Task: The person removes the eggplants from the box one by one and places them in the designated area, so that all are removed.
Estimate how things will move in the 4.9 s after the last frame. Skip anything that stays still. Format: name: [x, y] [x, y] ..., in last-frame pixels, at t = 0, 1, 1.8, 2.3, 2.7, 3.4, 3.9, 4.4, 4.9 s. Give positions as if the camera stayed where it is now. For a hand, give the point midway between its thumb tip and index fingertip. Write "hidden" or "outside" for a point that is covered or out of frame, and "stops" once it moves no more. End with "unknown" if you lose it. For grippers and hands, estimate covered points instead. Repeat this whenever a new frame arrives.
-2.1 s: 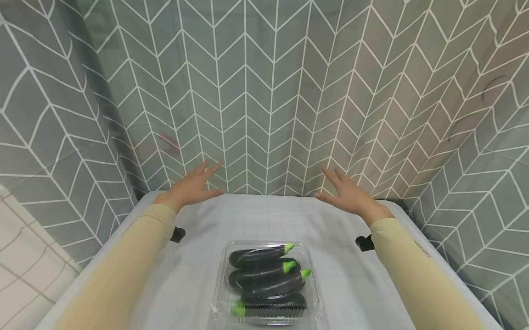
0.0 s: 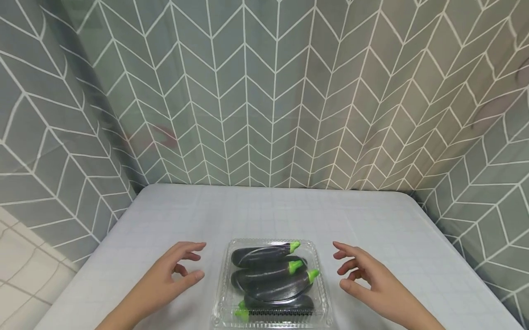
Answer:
clear plastic clamshell box lid: [272, 281] [272, 281] [270, 277] [269, 276] [269, 276] [267, 273] [266, 268] [265, 257] [266, 234]
left hand: [202, 261] [208, 322] [209, 320] [209, 321] [212, 317] [206, 314] [202, 305] [202, 286] [210, 238]
right hand: [337, 264] [330, 325] [322, 317] [320, 315] [320, 316] [317, 318] [319, 308] [325, 287] [323, 252]

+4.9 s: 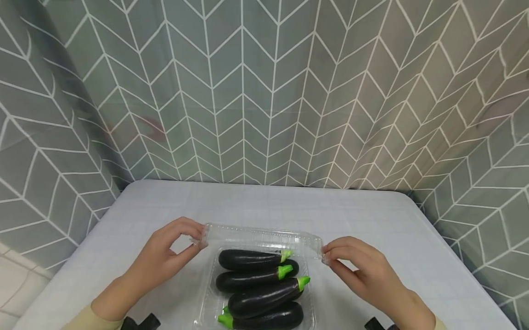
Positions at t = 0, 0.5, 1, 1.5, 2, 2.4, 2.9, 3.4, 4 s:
clear plastic clamshell box lid: [262, 240] [265, 216] [264, 206] [260, 214] [259, 218] stops
left hand: [201, 246] [208, 216] [217, 211] [220, 216] [220, 220] [219, 222] [206, 243] [197, 277] [199, 287]
right hand: [328, 265] [317, 220] [308, 205] [297, 216] [294, 221] stops

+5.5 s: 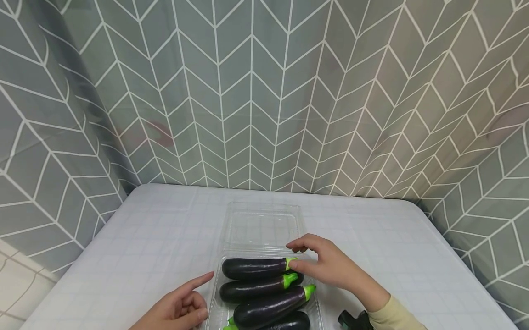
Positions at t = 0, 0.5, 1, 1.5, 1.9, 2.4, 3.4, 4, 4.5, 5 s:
dark purple eggplant with green stem: [256, 269] [257, 268] [258, 269] [268, 262] [275, 251] [285, 244] [308, 250] [335, 250] [342, 247] [342, 240]
right hand: [288, 258] [278, 271] [274, 272] [283, 261] [292, 242] [303, 232] [320, 229] [343, 229] [349, 224] [348, 217]

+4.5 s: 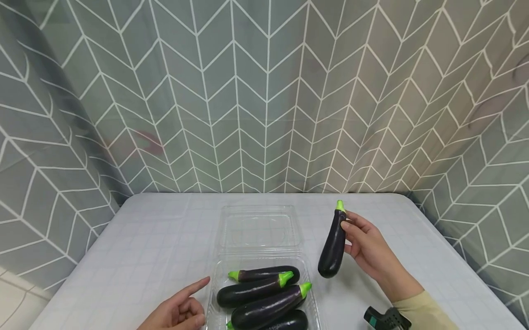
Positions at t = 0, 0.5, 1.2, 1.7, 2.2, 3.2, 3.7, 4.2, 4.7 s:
right hand: [340, 220] [340, 213] [333, 213] [330, 217] [326, 221] [325, 220] [331, 217] [343, 221] [336, 229]

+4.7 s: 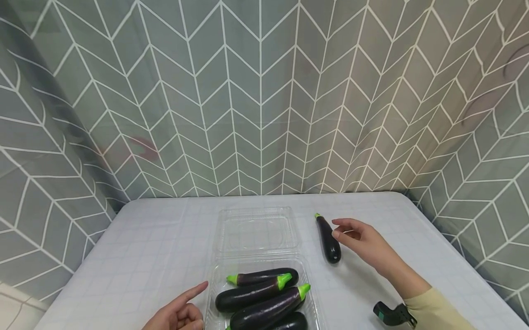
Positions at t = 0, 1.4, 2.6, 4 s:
right hand: [332, 230] [303, 252] [285, 292] [286, 306]

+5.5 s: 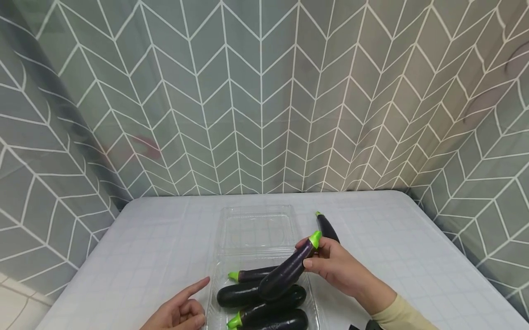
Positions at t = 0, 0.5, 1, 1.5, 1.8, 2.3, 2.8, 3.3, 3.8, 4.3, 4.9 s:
dark purple eggplant with green stem: [288, 270] [300, 262] [316, 258] [341, 256] [354, 251] [363, 241] [365, 236] [361, 232] stops
right hand: [299, 259] [309, 245] [320, 236] [344, 230] [357, 226] [365, 219] [364, 214] [355, 209] [353, 212] [351, 216] [350, 217]

